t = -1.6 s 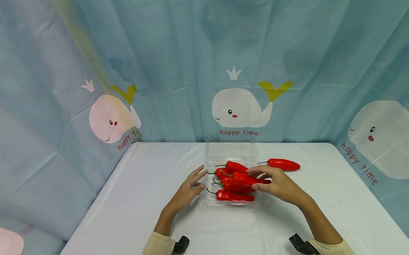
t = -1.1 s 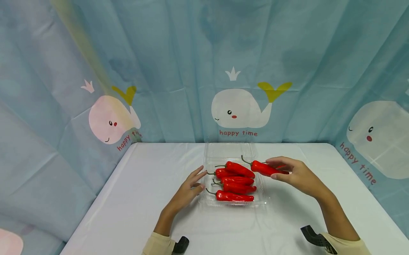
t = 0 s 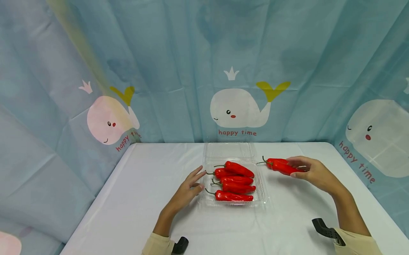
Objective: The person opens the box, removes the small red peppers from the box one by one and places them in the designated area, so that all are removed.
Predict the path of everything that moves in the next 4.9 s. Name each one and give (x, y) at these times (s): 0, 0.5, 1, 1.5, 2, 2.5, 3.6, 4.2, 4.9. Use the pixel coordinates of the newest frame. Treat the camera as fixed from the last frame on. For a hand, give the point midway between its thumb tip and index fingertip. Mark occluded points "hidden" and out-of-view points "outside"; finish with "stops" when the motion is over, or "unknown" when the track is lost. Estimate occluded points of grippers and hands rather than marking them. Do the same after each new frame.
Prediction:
right hand: (286, 168) (284, 172) (281, 176) (281, 176) (281, 176) (282, 169) (267, 161) (252, 169) (239, 180)

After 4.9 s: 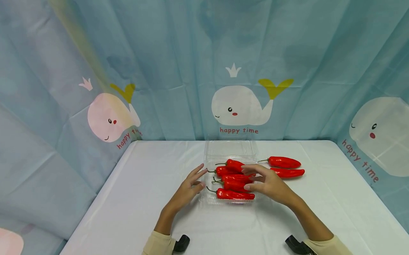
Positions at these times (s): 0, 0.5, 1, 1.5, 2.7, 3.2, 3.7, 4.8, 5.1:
red pepper: (238, 186) (238, 186) (238, 186) (238, 186) (236, 185) (236, 184) (240, 181) (264, 176) (271, 174)
right hand: (240, 179) (235, 183) (234, 185) (232, 186) (230, 189) (231, 187) (234, 183) (259, 178) (266, 176)

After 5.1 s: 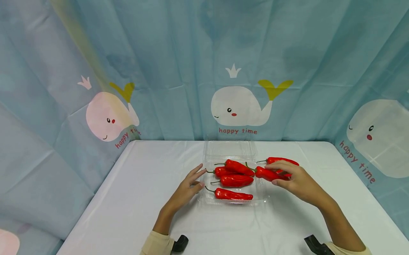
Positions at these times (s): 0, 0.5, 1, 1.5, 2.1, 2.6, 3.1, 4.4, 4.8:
red pepper: (270, 175) (280, 174) (285, 177) (289, 181) (287, 185) (288, 185) (289, 186) (295, 195) (295, 195)
right hand: (265, 177) (276, 175) (282, 180) (286, 183) (283, 188) (284, 188) (287, 188) (279, 172) (275, 167)

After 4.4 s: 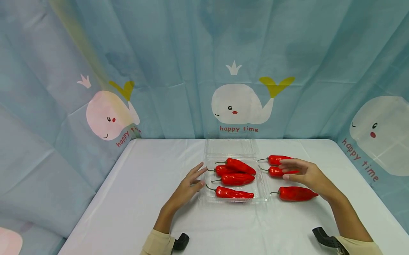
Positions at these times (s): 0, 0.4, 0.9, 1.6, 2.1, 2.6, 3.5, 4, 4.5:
right hand: (281, 171) (276, 165) (268, 161) (250, 162) (240, 165) (236, 166) (232, 168) stops

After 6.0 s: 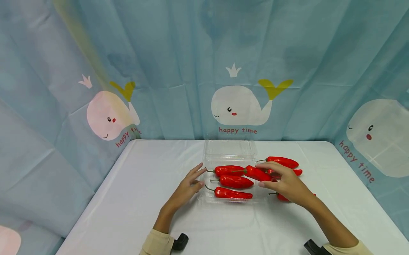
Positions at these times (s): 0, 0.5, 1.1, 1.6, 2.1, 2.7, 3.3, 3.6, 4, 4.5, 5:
red pepper: (283, 198) (283, 198) (283, 198) (283, 198) (283, 198) (289, 190) (287, 187) stops
red pepper: (259, 174) (273, 181) (286, 189) (293, 196) (298, 201) (297, 203) (295, 200) stops
right hand: (254, 176) (268, 182) (282, 190) (289, 199) (292, 204) (292, 207) (289, 204) (289, 203) (289, 201) (286, 190) (278, 180)

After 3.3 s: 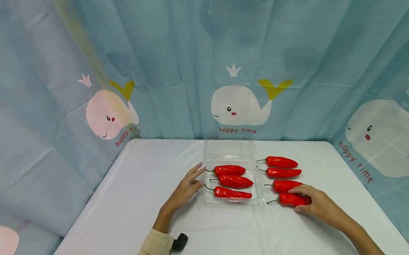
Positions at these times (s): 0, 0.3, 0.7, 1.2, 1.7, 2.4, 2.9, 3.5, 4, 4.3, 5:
right hand: (288, 204) (288, 203) (289, 200) (285, 190) (278, 180) (262, 171) (248, 173) (232, 184) (226, 188) (224, 189) (224, 192)

